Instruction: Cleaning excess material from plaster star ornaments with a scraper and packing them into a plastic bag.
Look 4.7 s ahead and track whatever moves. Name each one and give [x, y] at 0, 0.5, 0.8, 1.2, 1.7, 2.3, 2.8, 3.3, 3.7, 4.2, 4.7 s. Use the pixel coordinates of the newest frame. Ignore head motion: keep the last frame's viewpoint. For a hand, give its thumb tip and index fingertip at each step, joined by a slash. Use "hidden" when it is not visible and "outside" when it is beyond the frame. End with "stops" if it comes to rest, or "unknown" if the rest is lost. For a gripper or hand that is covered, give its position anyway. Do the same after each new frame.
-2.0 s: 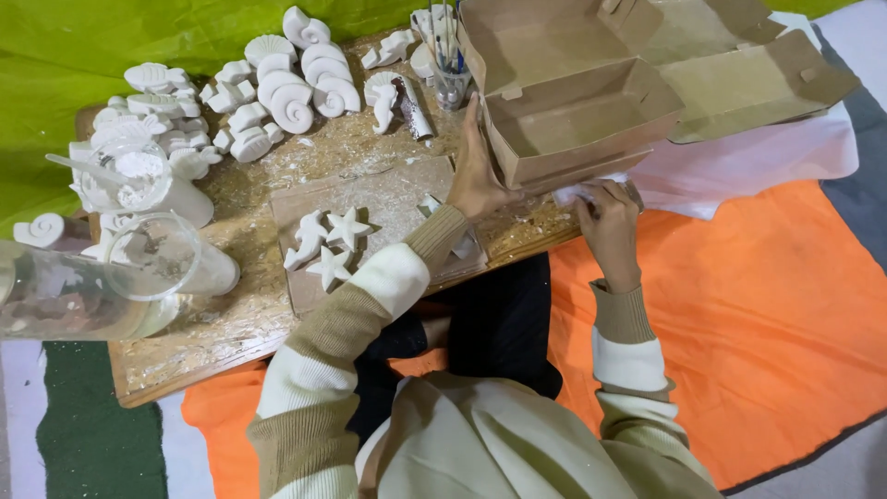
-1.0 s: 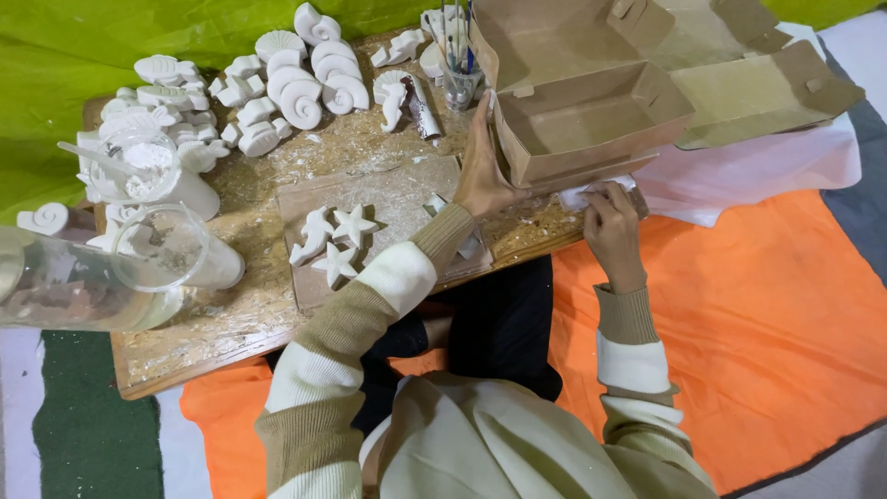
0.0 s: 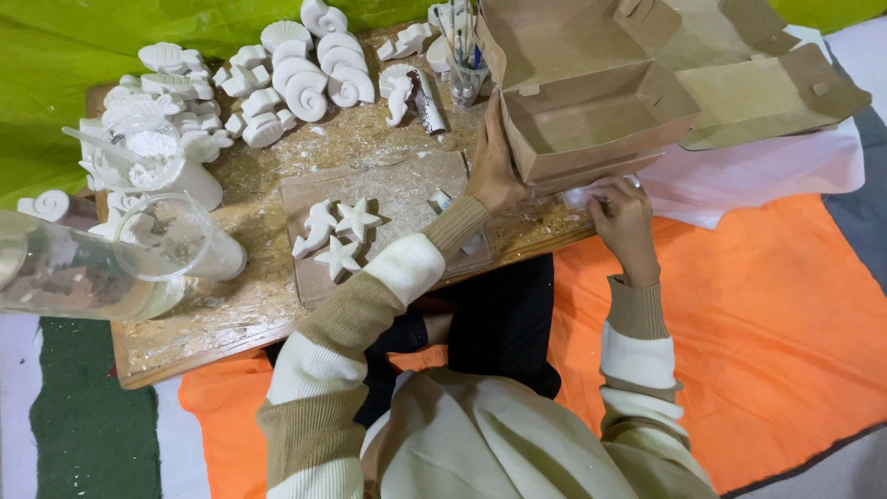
clear plastic bag: hidden hidden hidden hidden hidden [655, 210] [506, 239] [434, 186] [458, 199] [417, 210] [321, 195]
clear plastic bag: hidden hidden hidden hidden hidden [655, 210] [512, 237] [441, 185] [468, 196] [431, 206] [417, 190]
left hand: [550, 190]/[497, 88] [544, 190]/[499, 89] [549, 191]/[497, 90] [547, 193]/[496, 91] [547, 194]/[493, 95] [552, 189]/[475, 104] [474, 272]/[468, 235] [429, 234]/[386, 202] [431, 230]/[434, 214] [418, 277]/[421, 273] [333, 210]/[333, 225]
right hand: [591, 202]/[589, 194] [599, 194]/[599, 189] [604, 195]/[599, 193] [606, 203]/[593, 201] [590, 196]/[589, 194] [765, 200]/[762, 200] [509, 149]/[520, 153] [443, 89]/[427, 90] [456, 125]/[422, 126] [366, 121]/[343, 124] [386, 199]/[380, 178]

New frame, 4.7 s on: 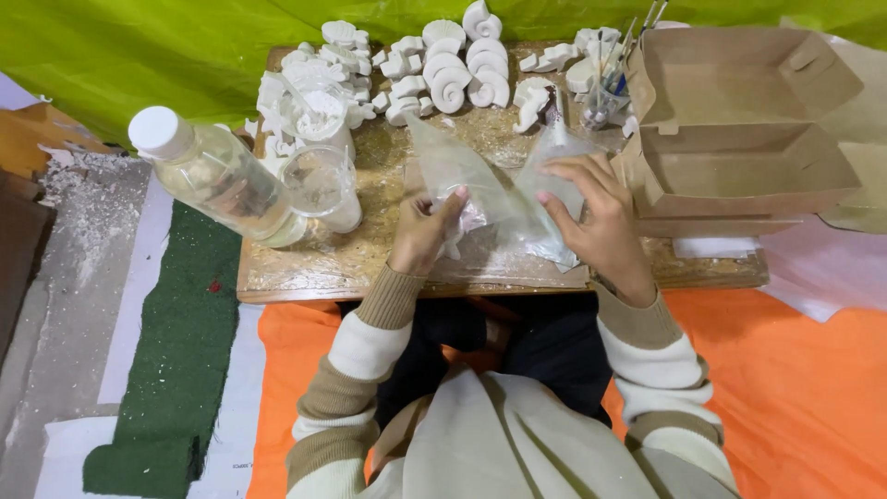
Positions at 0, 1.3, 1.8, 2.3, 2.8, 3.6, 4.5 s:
clear plastic bag: [457, 177] [455, 189] [459, 195] [455, 198] [463, 200] [476, 204] [486, 205]
white plaster star: hidden [510, 238] [519, 236] [536, 229] [522, 238] [518, 246] [513, 253]
left hand: [465, 193]/[457, 207] [471, 194]/[468, 196] [471, 200]/[477, 209] [479, 205]/[484, 208] [500, 214]/[494, 213] [523, 244]/[521, 237] [476, 258]/[481, 250]
right hand: [537, 191]/[539, 171] [519, 252]/[526, 248] [528, 248]/[535, 246] [537, 242]/[548, 245] [528, 247]/[536, 245] [513, 260]/[527, 259] [510, 267]/[527, 273]

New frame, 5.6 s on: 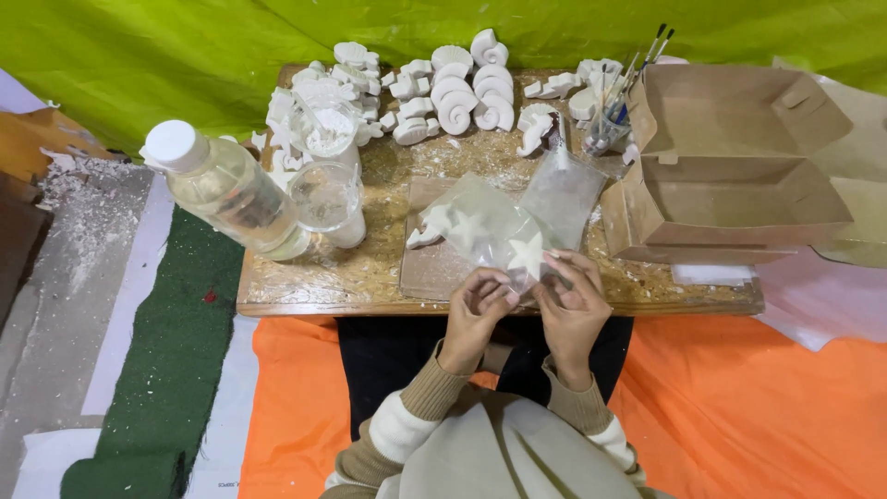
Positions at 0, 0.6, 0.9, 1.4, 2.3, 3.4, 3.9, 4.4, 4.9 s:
clear plastic bag: [485, 229] [501, 225] [499, 220] [513, 212] [525, 186] [515, 174] [523, 207] [512, 207] [502, 193]
white plaster star: [527, 255] [541, 232] [538, 215] [534, 195] [545, 173] [517, 224] [514, 248] [499, 248] [499, 237]
left hand: [520, 296]/[511, 281] [546, 258]/[514, 219] [555, 239]/[511, 211] [552, 231]/[511, 193] [556, 237]/[497, 185] [542, 242]/[515, 194] [526, 267]/[517, 228] [517, 267]/[501, 231] [498, 252]/[494, 217]
right hand: [530, 276]/[549, 253] [562, 250]/[559, 236] [546, 233]/[576, 190] [555, 192]/[560, 180] [576, 137]/[579, 148] [547, 173]/[570, 126] [540, 175]/[548, 170] [558, 164]/[556, 155] [606, 101]/[620, 69]

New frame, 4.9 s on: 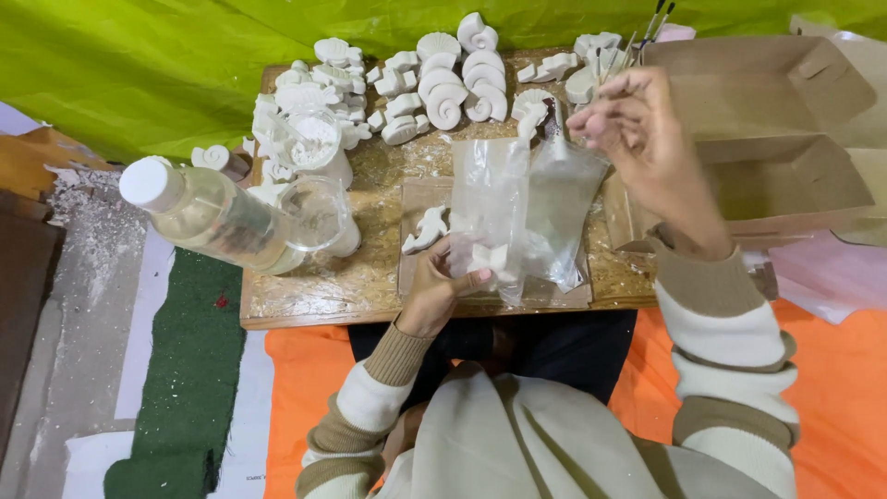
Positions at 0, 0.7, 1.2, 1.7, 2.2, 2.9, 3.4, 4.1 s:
clear plastic bag: [489, 215] [491, 199] [464, 204] [464, 217] [462, 228] [463, 238] [477, 239] [465, 249]
white plaster star: [489, 262] [506, 251] [497, 242] [498, 237] [489, 236] [502, 243] [517, 247] [506, 250]
left hand: [489, 278]/[483, 240] [512, 255]/[496, 246] [478, 227]/[477, 229] [470, 227]/[475, 222] [458, 231]/[456, 228] [480, 239]/[466, 235] [496, 248]/[481, 228] [487, 245]/[473, 233]
right hand: [590, 121]/[603, 85] [525, 192]/[525, 170] [499, 261]/[529, 219] [511, 259]/[523, 257] [517, 259]/[517, 266] [499, 272]/[532, 247] [510, 269]/[537, 243] [514, 272]/[520, 297]

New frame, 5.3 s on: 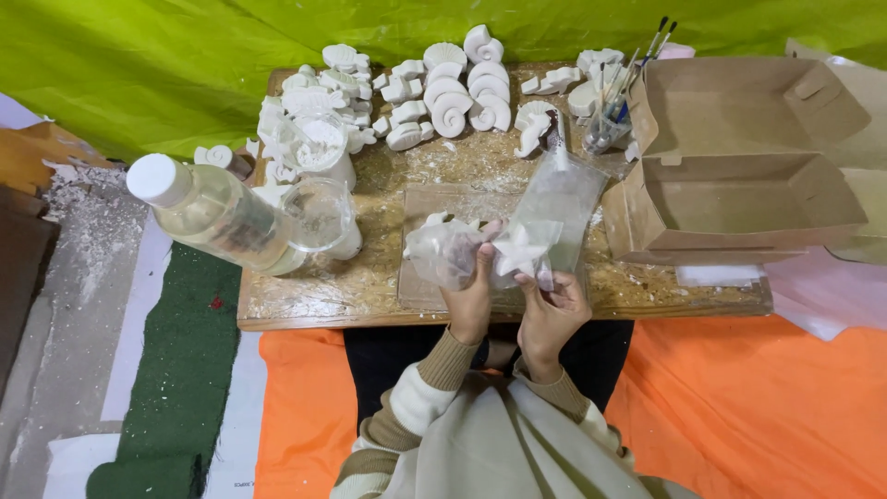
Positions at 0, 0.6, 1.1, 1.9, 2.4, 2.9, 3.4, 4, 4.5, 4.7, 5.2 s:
clear plastic bag: [481, 252] [492, 248] [483, 238] [494, 226] [500, 222] [492, 232] [489, 235] [490, 246] [489, 250] [488, 256] [491, 257]
white plaster star: [520, 251] [518, 244] [514, 245] [497, 269] [496, 267] [491, 266] stops
left hand: [499, 242]/[480, 230] [501, 254]/[494, 247] [500, 245]/[475, 223] [492, 252]/[483, 247] [469, 234]/[478, 256] [459, 236]/[470, 246] [460, 228]/[440, 212] [474, 253]/[467, 235] [471, 248]/[467, 238] [467, 246]/[465, 237] [463, 234]/[462, 234]
right hand: [515, 264]/[537, 280] [537, 268]/[542, 289] [509, 267]/[535, 232] [509, 259]/[521, 246] [529, 227]/[525, 236] [526, 235]/[531, 240] [527, 238]/[524, 232] [511, 255]/[517, 237] [513, 250]/[522, 243] [519, 246]/[526, 248] [520, 236]/[529, 238]

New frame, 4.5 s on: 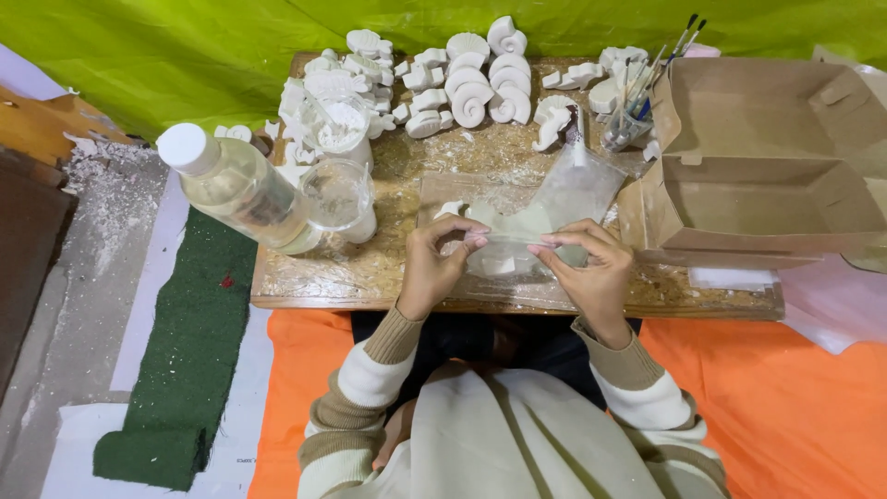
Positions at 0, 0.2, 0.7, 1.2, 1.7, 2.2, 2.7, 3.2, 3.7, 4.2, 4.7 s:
clear plastic bag: [507, 244] [506, 251] [508, 252] [507, 249] [505, 253] [508, 258] [510, 263] stops
left hand: [489, 242]/[486, 232] [485, 239]/[485, 230] [482, 227]/[481, 228] [477, 227]/[483, 230] [479, 223]/[490, 227] [490, 236]/[498, 245] [496, 256]/[500, 253] stops
right hand: [532, 246]/[542, 239] [537, 242]/[545, 245] [538, 233]/[547, 235] [536, 227]/[536, 219] [538, 227]/[528, 233] [530, 231]/[526, 233] [522, 230]/[520, 231] [513, 241]/[531, 224] [512, 247]/[534, 215] [517, 250]/[524, 231] [506, 236]/[515, 222]

